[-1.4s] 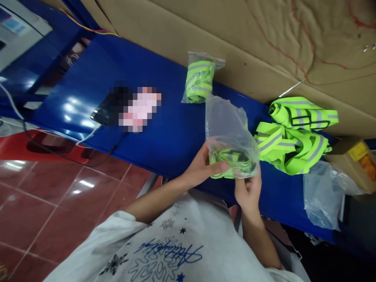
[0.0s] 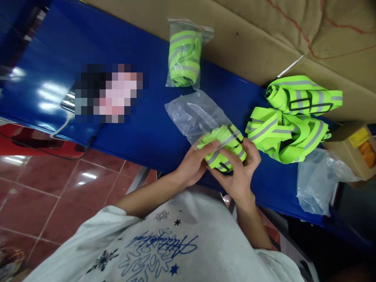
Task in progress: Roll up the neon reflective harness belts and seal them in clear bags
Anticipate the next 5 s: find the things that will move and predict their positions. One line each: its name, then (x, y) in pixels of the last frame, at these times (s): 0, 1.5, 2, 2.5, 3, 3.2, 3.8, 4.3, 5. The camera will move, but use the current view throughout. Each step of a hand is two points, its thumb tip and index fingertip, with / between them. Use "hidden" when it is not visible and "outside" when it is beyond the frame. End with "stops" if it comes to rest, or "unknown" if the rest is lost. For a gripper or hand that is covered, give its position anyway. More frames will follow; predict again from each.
neon reflective harness belt: (223, 147) (229, 135) (227, 139) (223, 145) (228, 147) (228, 144) (229, 156) (217, 161) (224, 165)
clear zip bag: (201, 124) (199, 118) (198, 127) (186, 128) (189, 127) (193, 129) (203, 135) (195, 138) (201, 149)
left hand: (221, 141)/(224, 138) (218, 133)/(224, 132) (223, 144)/(227, 134) (221, 154)/(220, 137) (225, 157)/(229, 142) (229, 155)/(237, 144) (204, 163)/(231, 146) (209, 152)/(223, 145) (230, 163)/(236, 150)
right hand: (211, 166)/(224, 152) (221, 151)/(222, 135) (222, 152)/(243, 129) (222, 156)/(233, 139) (229, 154)/(237, 144) (231, 151)/(239, 144) (230, 170)/(234, 162) (218, 177)/(215, 168) (230, 173)/(225, 174)

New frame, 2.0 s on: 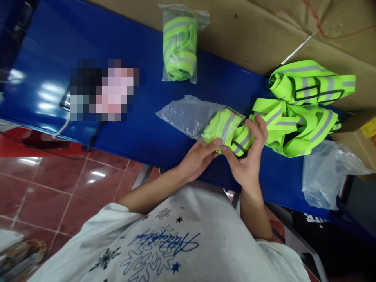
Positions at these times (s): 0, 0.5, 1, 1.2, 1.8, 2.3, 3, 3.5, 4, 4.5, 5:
neon reflective harness belt: (228, 133) (223, 140) (228, 142) (229, 139) (230, 151) (218, 156) (224, 161) (225, 167) (229, 159) (217, 150) (212, 142)
clear zip bag: (197, 121) (185, 124) (188, 122) (191, 124) (202, 131) (194, 133) (200, 144) (205, 156) (236, 153) (219, 144) (215, 137)
left hand: (224, 138)/(228, 129) (222, 150)/(221, 131) (225, 153)/(230, 137) (230, 150)/(239, 138) (204, 159)/(231, 140) (209, 148)/(224, 140) (230, 158)/(237, 145) (245, 183)/(246, 152) (236, 123)/(243, 124) (228, 132)/(230, 126) (218, 103)/(227, 120)
right hand: (223, 148)/(244, 122) (222, 151)/(234, 133) (230, 149)/(238, 138) (232, 146)/(241, 138) (231, 165)/(235, 158) (219, 173)/(215, 163) (231, 169)/(225, 170) (237, 179)/(224, 165) (249, 163)/(265, 140) (240, 132)/(242, 135) (248, 131)/(248, 134)

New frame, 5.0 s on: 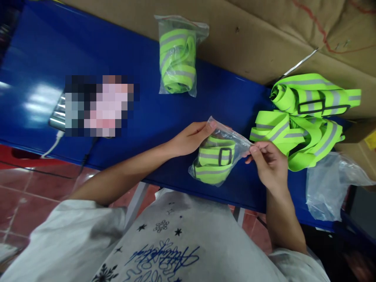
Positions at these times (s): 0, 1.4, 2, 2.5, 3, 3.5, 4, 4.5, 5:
neon reflective harness belt: (214, 161) (215, 178) (213, 186) (213, 190) (213, 193) (219, 181) (225, 126) (215, 79) (212, 87)
clear zip bag: (217, 155) (217, 172) (215, 180) (215, 186) (214, 189) (221, 179) (228, 124) (219, 80) (214, 86)
neon reflective harness belt: (276, 134) (276, 134) (276, 134) (276, 134) (276, 134) (276, 134) (276, 134) (276, 134) (264, 135)
left hand: (220, 123)/(230, 137) (229, 167)/(234, 157) (229, 174)/(224, 170) (230, 177)/(219, 174) (231, 179)/(217, 176) (225, 188)/(231, 169) (219, 140)/(220, 118) (221, 100)/(230, 83) (241, 145)/(241, 123)
right hand: (252, 148)/(252, 150) (237, 159)/(239, 161) (231, 163)/(234, 163) (229, 165)/(232, 165) (225, 167)/(225, 165) (246, 160)/(240, 160) (309, 152)/(295, 141) (303, 169)/(295, 162) (250, 152)/(248, 134)

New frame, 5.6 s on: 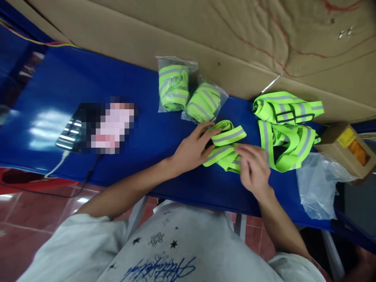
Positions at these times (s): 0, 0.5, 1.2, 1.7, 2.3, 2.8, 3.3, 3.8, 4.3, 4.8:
neon reflective harness belt: (225, 146) (225, 150) (211, 160) (212, 168) (202, 166) (203, 167) (213, 174) (216, 188) (213, 190) (208, 180)
left hand: (214, 145)/(221, 132) (224, 174)/(237, 146) (213, 184)/(219, 190) (196, 188)/(213, 188) (225, 202)/(223, 182) (209, 193)/(221, 173) (219, 203)/(225, 184) (239, 171)/(252, 160) (236, 165)/(238, 161) (233, 150)/(242, 143)
right hand: (239, 161)/(231, 151) (238, 167)/(233, 158) (220, 176)/(218, 156) (233, 179)/(231, 164) (227, 172)/(216, 155) (223, 164)/(233, 152) (255, 165)/(251, 163) (250, 174)/(247, 166) (241, 166)/(238, 167) (243, 152)/(244, 139)

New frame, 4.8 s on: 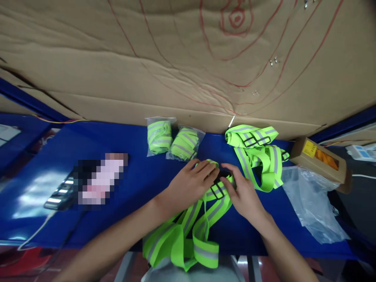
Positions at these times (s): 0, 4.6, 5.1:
neon reflective harness belt: (194, 215) (200, 196) (207, 199)
left hand: (212, 178)/(219, 171) (105, 214)/(72, 184) (144, 194)/(152, 180)

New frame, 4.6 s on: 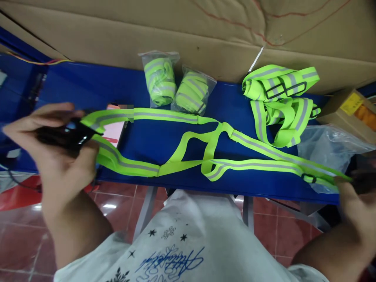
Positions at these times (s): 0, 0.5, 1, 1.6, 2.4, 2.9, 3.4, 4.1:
neon reflective harness belt: (209, 147) (216, 151) (214, 151) (253, 150) (241, 102) (246, 96) (237, 104) (248, 102)
left hand: (112, 153)/(63, 119) (151, 141)/(156, 126) (211, 163)/(234, 156) (265, 191)/(270, 54) unknown

